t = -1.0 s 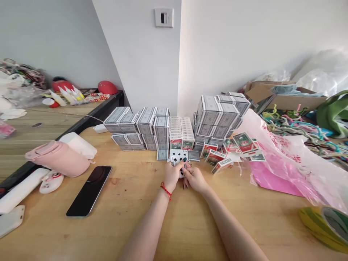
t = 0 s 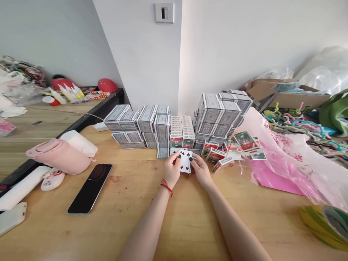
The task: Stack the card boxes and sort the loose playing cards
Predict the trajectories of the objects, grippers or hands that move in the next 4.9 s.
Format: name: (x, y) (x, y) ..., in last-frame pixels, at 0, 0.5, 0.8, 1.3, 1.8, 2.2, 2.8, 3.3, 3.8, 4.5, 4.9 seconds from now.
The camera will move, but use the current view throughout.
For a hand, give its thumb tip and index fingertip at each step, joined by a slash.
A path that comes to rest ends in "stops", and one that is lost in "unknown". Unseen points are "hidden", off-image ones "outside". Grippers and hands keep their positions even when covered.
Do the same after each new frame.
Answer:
left hand: (180, 159)/(181, 152) (180, 159)/(181, 151) (180, 159)/(182, 151) (179, 160)/(181, 152) (181, 159)/(182, 153) (181, 158)/(181, 156) (182, 160)/(184, 158) (183, 158)/(184, 161) (184, 158)/(185, 163) (186, 159)/(189, 160) (191, 163)/(191, 162)
right hand: (190, 160)/(188, 155) (191, 160)/(191, 151) (191, 160)/(190, 152) (190, 161)/(188, 154) (191, 161)/(188, 156) (191, 161)/(188, 157) (192, 162)/(188, 159) (193, 162)/(188, 161) (195, 158)/(189, 160) (190, 162)/(185, 165) (189, 163)/(185, 166)

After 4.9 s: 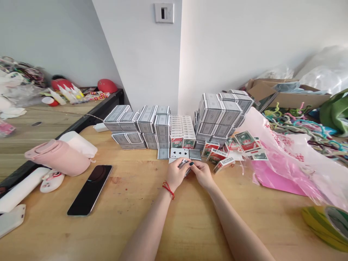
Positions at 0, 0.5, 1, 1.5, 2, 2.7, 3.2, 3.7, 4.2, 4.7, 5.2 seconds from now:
spade playing cards folded together: (186, 167) (185, 169) (185, 168) (187, 169) (187, 168) (190, 160) (187, 163) (187, 171) (188, 166) stops
left hand: (191, 163)/(192, 162) (187, 159)/(189, 161) (181, 158)/(185, 162) (187, 161)/(188, 164) (186, 160)/(189, 164) (187, 163)/(186, 157) (183, 159)/(184, 156) (184, 161)/(187, 162) (180, 157)/(184, 155) (185, 160)/(187, 158) (184, 160)/(187, 157)
right hand: (190, 164)/(186, 167) (188, 164)/(183, 165) (186, 166)/(180, 165) (189, 163)/(187, 168) (188, 163)/(186, 167) (197, 159)/(197, 150) (195, 160)/(195, 160) (189, 165)/(188, 170) (192, 161)/(191, 168) (195, 161)/(191, 161) (194, 161)/(192, 158)

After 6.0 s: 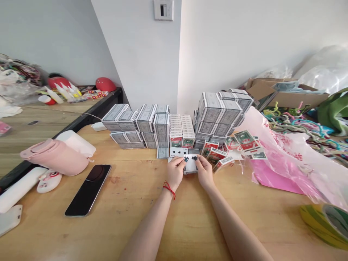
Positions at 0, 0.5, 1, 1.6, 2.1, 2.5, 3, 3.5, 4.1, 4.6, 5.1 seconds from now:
left hand: (187, 160)/(188, 166) (187, 159)/(185, 167) (184, 158)/(186, 163) (188, 159)/(187, 165) (189, 160)/(192, 162) (190, 162)/(192, 163) (190, 161)/(190, 165) (190, 161)/(192, 164) (186, 160)/(184, 166) (179, 159)/(181, 161) (181, 160)/(183, 156)
right hand: (196, 159)/(193, 157) (196, 159)/(193, 157) (193, 159)/(193, 161) (197, 157)/(198, 164) (199, 157)/(199, 164) (199, 157)/(200, 163) (199, 157)/(199, 164) (198, 157)/(199, 163) (198, 157)/(196, 163) (192, 161)/(188, 156) (193, 161)/(190, 157)

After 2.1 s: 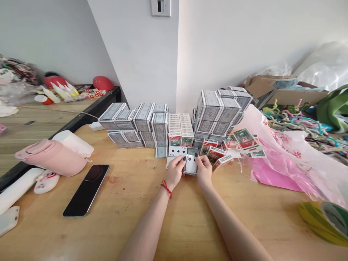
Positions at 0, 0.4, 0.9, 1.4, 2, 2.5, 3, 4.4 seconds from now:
spade playing cards folded together: (190, 165) (191, 165) (191, 165) (192, 165) (190, 164) (185, 164) (186, 164) (183, 168)
left hand: (187, 159)/(190, 161) (188, 161)/(191, 162) (188, 160)/(189, 164) (188, 160)/(190, 163) (185, 159)/(183, 165) (178, 158)/(179, 160) (179, 160)/(182, 155) (177, 158)/(178, 164)
right hand: (197, 156)/(198, 163) (197, 156)/(199, 162) (197, 156)/(198, 163) (197, 156)/(198, 162) (197, 156)/(194, 162) (190, 160)/(186, 155) (191, 161)/(188, 156) (188, 164)/(188, 166)

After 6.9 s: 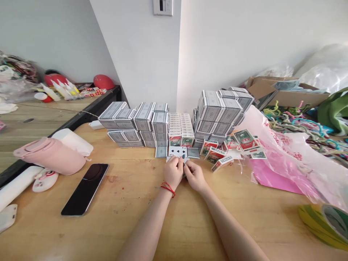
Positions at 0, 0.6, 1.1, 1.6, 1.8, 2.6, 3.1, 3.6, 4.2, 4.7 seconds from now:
spade playing cards folded together: (184, 169) (181, 170) (184, 163) (186, 162) (184, 160) (185, 160) (185, 160) (185, 163) (187, 164) (189, 161)
six of hearts playing card: hidden hidden hidden hidden hidden (184, 174) (184, 174) (183, 182) (182, 184) (182, 184)
left hand: (181, 158)/(180, 169) (177, 156)/(179, 165) (181, 157)/(179, 166) (182, 158)/(182, 168) (183, 159)/(182, 158) (178, 158)/(182, 154) (181, 156)/(181, 155) (182, 161)/(184, 163) (182, 163)/(183, 165) (179, 160)/(182, 162)
right hand: (184, 166)/(188, 174) (184, 164)/(187, 172) (188, 160)/(187, 162) (189, 159)/(188, 164) (187, 162)/(186, 157) (189, 161)/(188, 157) (192, 159)/(190, 154) (192, 161)/(189, 155) (192, 161)/(190, 158) (198, 156)/(197, 156)

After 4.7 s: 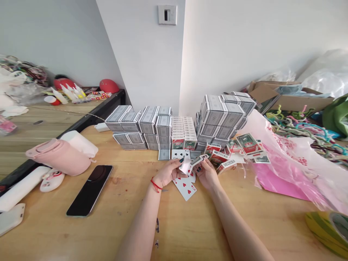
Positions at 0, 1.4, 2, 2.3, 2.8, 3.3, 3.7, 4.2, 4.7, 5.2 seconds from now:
six of hearts playing card: (185, 187) (186, 190) (192, 193) (194, 194) (196, 197) stops
left hand: (182, 162)/(185, 164) (190, 171)/(189, 170) (191, 174)/(188, 175) (191, 176)/(188, 177) (191, 176)/(187, 177) (191, 176)/(187, 177) (192, 176)/(189, 177) (192, 176)/(190, 177) (192, 176)/(191, 176) (193, 180)/(188, 183)
right hand: (201, 159)/(200, 159) (200, 159)/(195, 160) (196, 160)/(195, 161) (194, 161)/(196, 162) (195, 162)/(194, 162) (194, 163)/(194, 157) stops

